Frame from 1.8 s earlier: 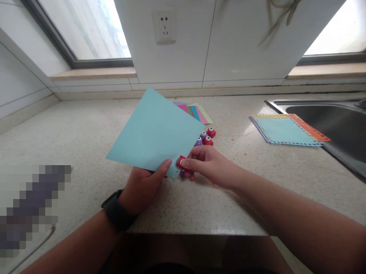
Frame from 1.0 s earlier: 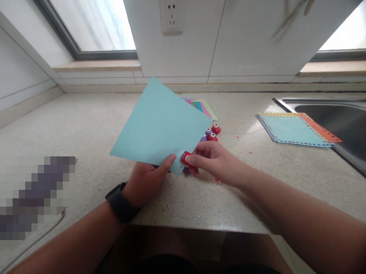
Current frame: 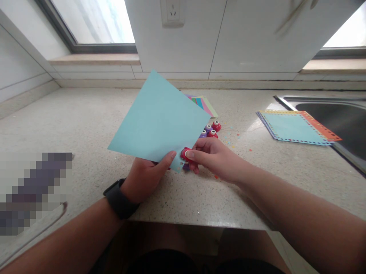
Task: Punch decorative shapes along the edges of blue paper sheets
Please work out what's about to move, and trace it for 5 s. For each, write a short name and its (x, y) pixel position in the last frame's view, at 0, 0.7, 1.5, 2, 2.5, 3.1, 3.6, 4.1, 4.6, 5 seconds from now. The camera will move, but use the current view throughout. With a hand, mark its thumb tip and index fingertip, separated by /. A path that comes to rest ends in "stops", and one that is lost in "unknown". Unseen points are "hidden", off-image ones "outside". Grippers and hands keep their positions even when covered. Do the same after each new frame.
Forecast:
light blue paper sheet: (159, 121) (158, 124) (155, 126) (169, 123) (179, 137) (184, 141) (195, 122) (198, 119) (193, 126) (183, 143)
red craft punch: (186, 155) (188, 156) (203, 139) (208, 149) hidden hidden (206, 157) stops
left hand: (175, 153)/(169, 167) (176, 156)/(172, 165) (171, 152)/(165, 167) (169, 151)/(168, 154) (169, 156)/(177, 145) (172, 158)/(181, 153) (172, 156)/(180, 168) (171, 154)/(181, 160) (170, 150)/(177, 162) (173, 157)/(178, 147)
right hand: (181, 155)/(186, 162) (182, 160)/(186, 163) (200, 137)/(203, 143) (206, 154)/(208, 155) (206, 156)/(206, 158) (205, 136)/(208, 139) (217, 123)/(219, 126) (221, 120)/(222, 122) (217, 125)/(218, 128) (207, 135)/(208, 138)

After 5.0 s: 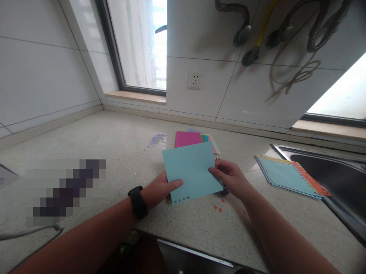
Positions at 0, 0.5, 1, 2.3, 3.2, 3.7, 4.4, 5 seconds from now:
light blue paper sheet: (192, 172) (182, 162) (174, 152) (164, 164) (158, 174) (169, 162) (168, 163) (177, 156)
purple craft punch: hidden hidden hidden (207, 161) (220, 168) (219, 168) (206, 173) (210, 168)
left hand: (184, 181)/(187, 174) (181, 173)/(179, 176) (179, 168)/(175, 165) (176, 168)/(175, 165) (176, 176)/(176, 172) (179, 169)/(179, 163) (181, 170)/(179, 160) (185, 172)/(183, 172)
right hand: (210, 169)/(211, 172) (229, 155)/(227, 157) (219, 161)/(217, 160) (211, 162)/(210, 158) (217, 177)/(220, 161) (214, 178)/(219, 163) (202, 180)/(204, 170) (206, 174)/(209, 167)

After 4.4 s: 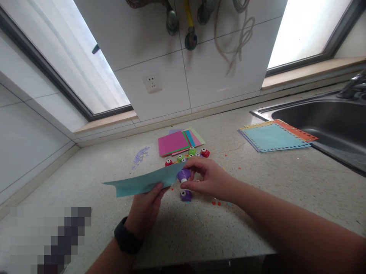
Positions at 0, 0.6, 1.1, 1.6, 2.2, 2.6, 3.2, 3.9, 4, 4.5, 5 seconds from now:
light blue paper sheet: (146, 181) (151, 171) (156, 166) stops
purple craft punch: (184, 176) (185, 170) (184, 169) (183, 175) (177, 182) stops
left hand: (162, 182)/(158, 172) (167, 183)/(164, 184) (166, 184)/(165, 185) (168, 185)/(164, 192) (167, 186)/(168, 184) (167, 187)/(167, 185) (167, 188)/(166, 190) (168, 187)/(166, 185) (168, 187)/(166, 185) (168, 187)/(166, 186) (168, 188)/(166, 190)
right hand: (181, 186)/(182, 173) (182, 179)/(186, 168) (182, 169)/(187, 175) (178, 175)/(185, 179) (173, 180)/(181, 186) stops

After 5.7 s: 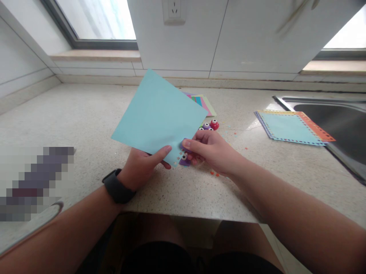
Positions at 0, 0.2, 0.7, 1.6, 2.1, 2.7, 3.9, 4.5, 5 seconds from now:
light blue paper sheet: (160, 119) (159, 119) (160, 119) (159, 118) (157, 118) (159, 116) (169, 119) (167, 125) (150, 113)
purple craft punch: (185, 145) (185, 144) (185, 144) (185, 145) (190, 142) (200, 134) (193, 148) stops
left hand: (173, 147)/(167, 148) (172, 147)/(168, 146) (173, 147)/(167, 148) (173, 147)/(167, 147) (171, 147)/(167, 145) (167, 142)/(164, 145) (165, 139)/(168, 144) (167, 148)/(169, 142) (167, 139)/(167, 142)
right hand: (180, 141)/(190, 149) (180, 141)/(190, 149) (181, 141)/(189, 149) (180, 142)/(190, 149) (185, 136)/(193, 147) (200, 127)/(203, 134) (208, 129)/(199, 137) (202, 129)/(201, 136) (219, 118)/(214, 118)

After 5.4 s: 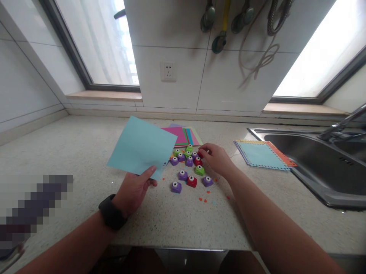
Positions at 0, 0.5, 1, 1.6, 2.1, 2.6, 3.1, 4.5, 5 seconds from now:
light blue paper sheet: (143, 148) (148, 151) (149, 151) (146, 152) (145, 159) (139, 162) (134, 165) (154, 154) (156, 154)
purple craft punch: (195, 156) (198, 153) (201, 149) (210, 139) (209, 148) (211, 156) (205, 166) (187, 165) (181, 169)
left hand: (158, 167)/(156, 168) (160, 170)/(158, 181) (160, 170)/(157, 188) (159, 170)/(156, 188) (159, 170)/(156, 181) (158, 172)/(154, 183) (160, 172)/(156, 180) (162, 174)/(157, 183) (162, 173)/(158, 182)
right hand: (201, 151)/(199, 152) (195, 153)/(193, 153) (203, 143)/(200, 147) (207, 141)/(211, 136) (203, 159)/(206, 141) (204, 170)/(213, 149) (199, 182)/(212, 160) (183, 167)/(186, 169) (178, 170)/(180, 175)

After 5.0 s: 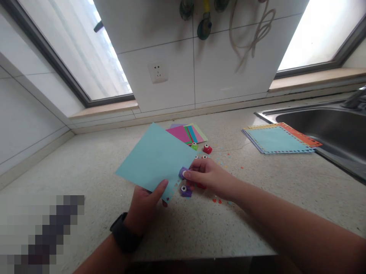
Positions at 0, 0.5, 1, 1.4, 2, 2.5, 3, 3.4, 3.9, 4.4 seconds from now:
purple craft punch: (184, 174) (182, 177) (180, 177) (179, 178) (180, 178) (184, 173) (196, 157) (199, 152) (199, 159) hidden
left hand: (167, 180)/(164, 190) (168, 181)/(166, 188) (169, 182)/(167, 185) (169, 182)/(166, 184) (170, 183)/(167, 183) (168, 181)/(165, 183) (161, 178)/(161, 181) (163, 179)/(167, 176) stops
right hand: (182, 175)/(186, 180) (178, 177)/(183, 182) (176, 177)/(182, 182) (176, 177)/(182, 182) (175, 178)/(182, 181) (180, 172)/(186, 177) (194, 155)/(194, 160) (196, 151)/(196, 153) (195, 160)/(196, 163) (196, 166)/(197, 165)

